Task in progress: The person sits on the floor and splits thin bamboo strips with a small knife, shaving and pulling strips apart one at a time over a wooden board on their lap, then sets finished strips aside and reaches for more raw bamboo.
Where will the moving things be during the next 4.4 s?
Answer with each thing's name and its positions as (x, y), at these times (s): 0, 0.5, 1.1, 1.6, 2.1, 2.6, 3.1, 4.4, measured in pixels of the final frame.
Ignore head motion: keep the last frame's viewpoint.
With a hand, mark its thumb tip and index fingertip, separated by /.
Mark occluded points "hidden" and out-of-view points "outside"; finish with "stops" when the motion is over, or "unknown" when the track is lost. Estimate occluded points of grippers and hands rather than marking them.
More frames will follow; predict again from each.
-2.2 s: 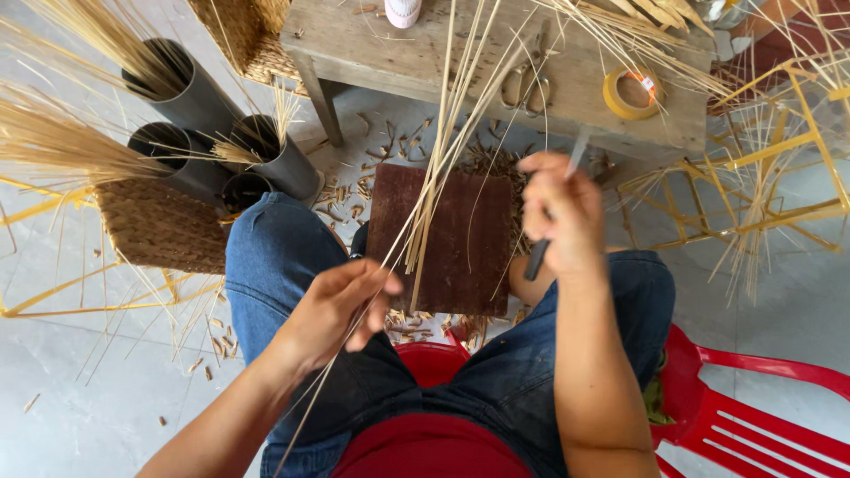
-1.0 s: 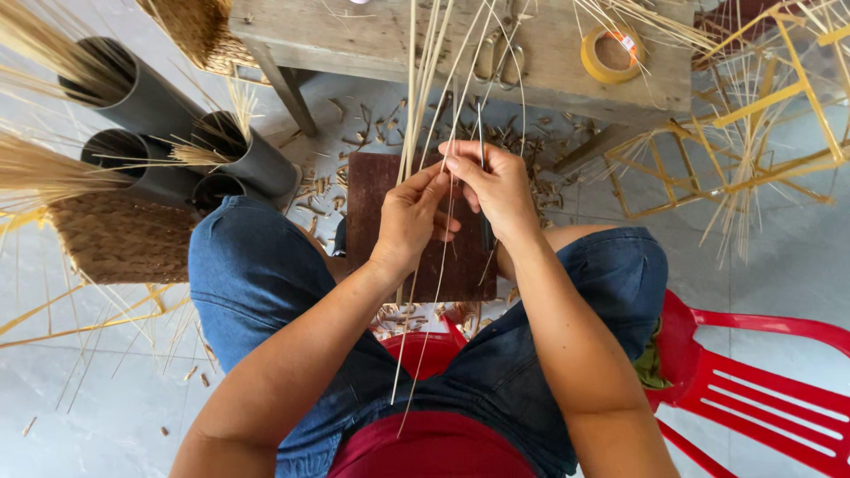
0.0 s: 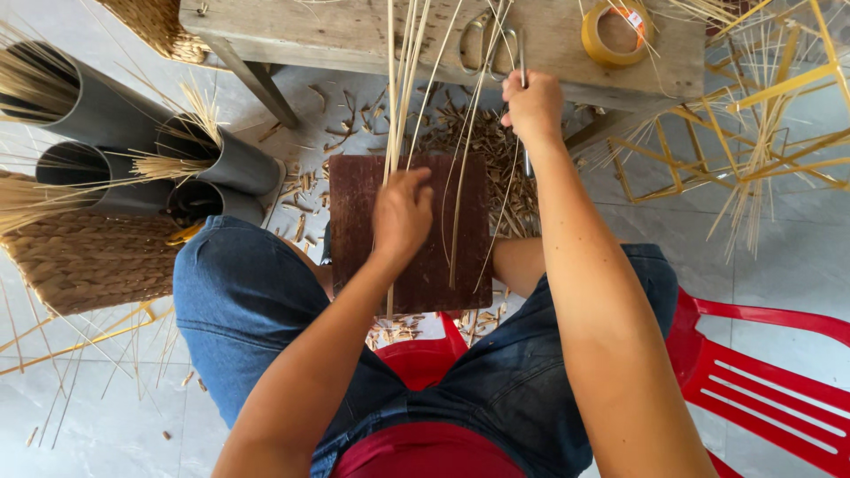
small black-handled knife: (525, 100) (583, 119) (498, 135) (632, 125) (476, 241) (487, 235) (436, 296) (414, 329)
thin bamboo strip: (422, 113) (427, 101) (462, 174) (481, 256) (329, 188) (318, 220) (331, 289) (374, 282)
left hand: (430, 184)/(427, 166) (417, 170)/(404, 167) (451, 220)/(452, 219) (379, 378)/(377, 383) (307, 178)/(317, 181) (418, 285)/(394, 249) (391, 262)/(374, 249) (383, 276)/(369, 263)
right hand: (501, 66)/(496, 72) (549, 92)/(534, 77) (474, 135)/(467, 133) (625, 68)/(628, 65) (432, 245)/(420, 222) (427, 247)/(417, 234) (449, 289)/(414, 183) (421, 304)/(396, 256)

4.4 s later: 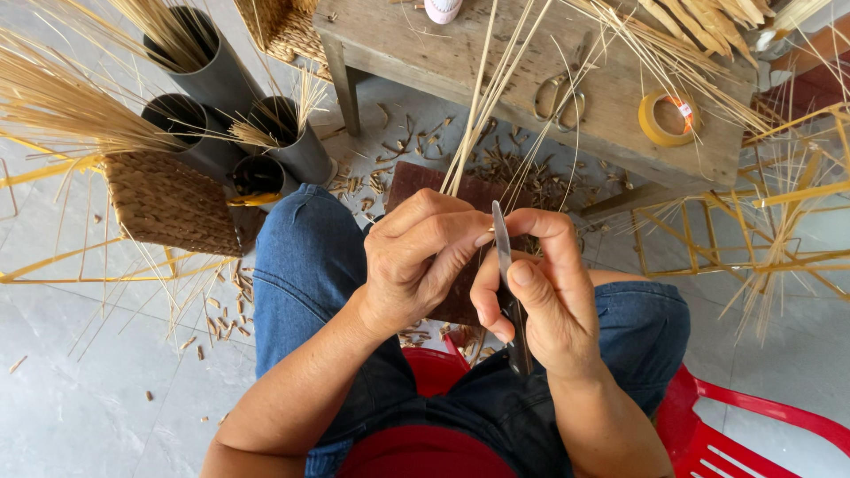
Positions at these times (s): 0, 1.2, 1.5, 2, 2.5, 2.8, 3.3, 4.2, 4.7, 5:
small black-handled knife: (509, 285) (501, 274) (510, 273) (463, 249) (513, 182) (516, 202) (507, 204) (681, 187) (540, 232) (544, 242)
thin bamboo strip: (486, 238) (484, 226) (487, 220) (440, 202) (490, 231) (501, 196) (489, 202) (490, 233) (469, 198) (491, 178)
left hand: (489, 237)/(487, 220) (478, 230)/(476, 217) (475, 224)/(473, 212) (474, 267)/(467, 249) outside (416, 317)/(417, 274) (464, 238)/(472, 255) (378, 336)/(382, 357) (435, 262)/(444, 271) (465, 231)/(476, 235)
right hand: (525, 262)/(503, 223) (513, 251)/(494, 218) (518, 244)/(503, 209) (478, 258)/(471, 221) (505, 193)/(513, 161) (506, 203)/(524, 183) (504, 210)/(513, 175) (691, 157)/(693, 132) (521, 198)/(505, 191) (523, 182)/(514, 187)

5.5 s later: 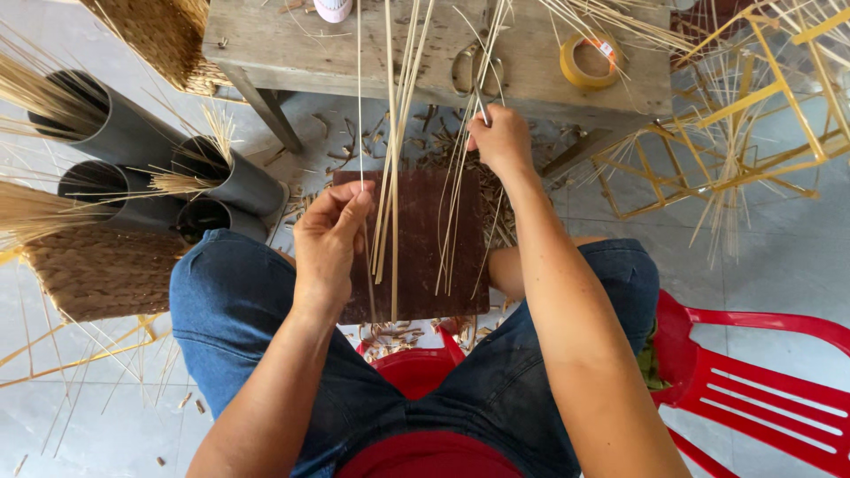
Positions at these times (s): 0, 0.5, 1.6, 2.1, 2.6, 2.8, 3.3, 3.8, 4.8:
small black-handled knife: (486, 117) (438, 169) (609, 30) (557, 113) (489, 221) (456, 274) (417, 350) (385, 414) outside
thin bamboo strip: (363, 166) (402, 157) (437, 148) stops
wider flat bamboo strip: (394, 159) (394, 159) (394, 159) (394, 159) (318, 228) (363, 237) (332, 392) (274, 471) outside
left hand: (363, 197)/(369, 192) (396, 120)/(397, 118) (417, 170)/(406, 167) (415, 212)/(392, 211) (322, 243)/(342, 237) (265, 404)/(293, 390) (212, 474)/(218, 443) (312, 443)/(323, 414) outside/(325, 457)
right hand: (463, 113)/(464, 122) (413, 178)/(406, 182) outside (526, 102)/(514, 98) (446, 205)/(431, 204) (432, 250)/(407, 216) (382, 335)/(366, 339) (347, 410)/(354, 427) outside/(377, 410)

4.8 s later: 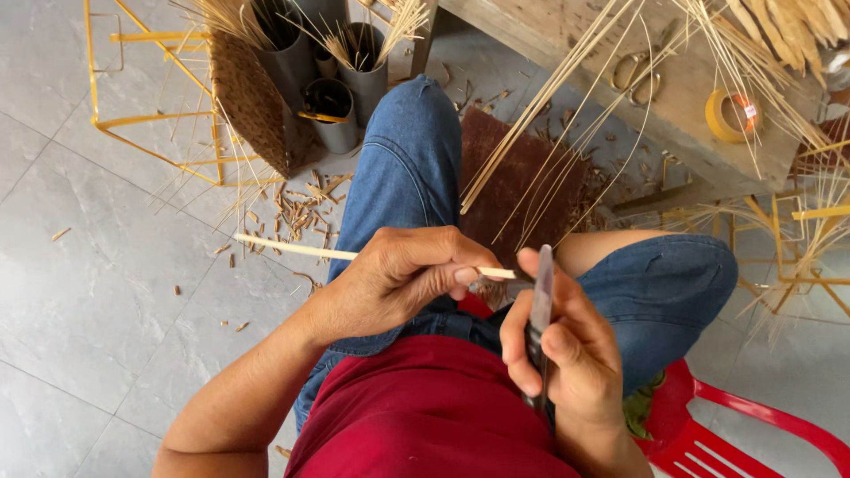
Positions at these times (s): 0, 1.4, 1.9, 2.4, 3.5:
small black-handled knife: (539, 325) (499, 355) (506, 363) (501, 362) (505, 354)
wider flat bamboo strip: (379, 259) (380, 235) (388, 236) stops
left hand: (475, 272)/(497, 263) (458, 322)/(467, 307) (466, 333)/(479, 316) (467, 331)/(475, 321) (476, 324)/(484, 309)
right hand: (558, 332)/(525, 263) (517, 362)/(487, 310) (524, 369)/(497, 324) (523, 368)/(498, 326) (524, 360)/(498, 312)

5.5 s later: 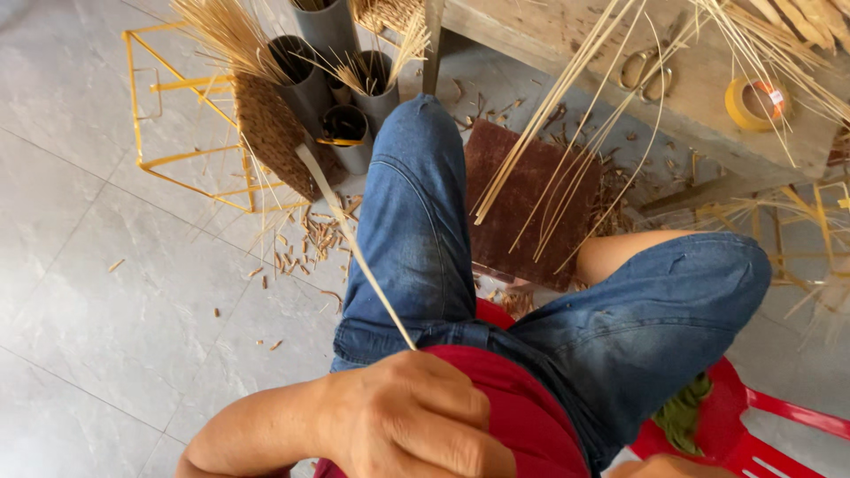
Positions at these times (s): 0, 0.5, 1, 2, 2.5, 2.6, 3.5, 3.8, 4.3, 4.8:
small black-handled knife: hidden hidden hidden (741, 330) (578, 302) (573, 297) (514, 282) (536, 260) (565, 241) (576, 212)
wider flat bamboo strip: (405, 339) (423, 337) (390, 337) (494, 283) (494, 294) (489, 293) (492, 251) (489, 234) (539, 196) (545, 184)
left hand: (478, 476)/(496, 466) outside/(443, 468) (483, 461)/(499, 445) (483, 294)/(485, 288) (452, 301)/(454, 296) (441, 294)/(445, 291) (470, 258)/(474, 260) (444, 241)/(451, 240) (511, 206)/(510, 206) (499, 189)/(502, 191)

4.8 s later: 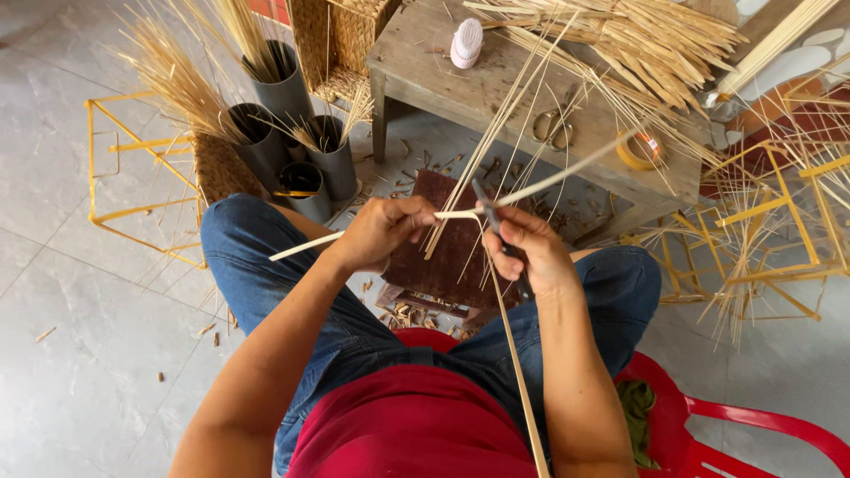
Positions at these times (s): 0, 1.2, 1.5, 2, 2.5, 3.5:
small black-handled knife: (499, 236) (481, 235) (464, 248) (457, 221) (435, 152) hidden
wider flat bamboo strip: (471, 214) (467, 204) (478, 204) (460, 185) (418, 198) (413, 252)
left hand: (433, 220)/(437, 222) (436, 213)/(440, 222) (431, 219)/(435, 225) (386, 188)/(385, 188) (425, 192)/(435, 199) (402, 270)/(410, 274)
right hand: (508, 227)/(487, 210) (480, 217)/(465, 203) (463, 235)/(449, 218) (441, 196)/(430, 174) (438, 161)/(429, 141) (463, 196)/(468, 167)

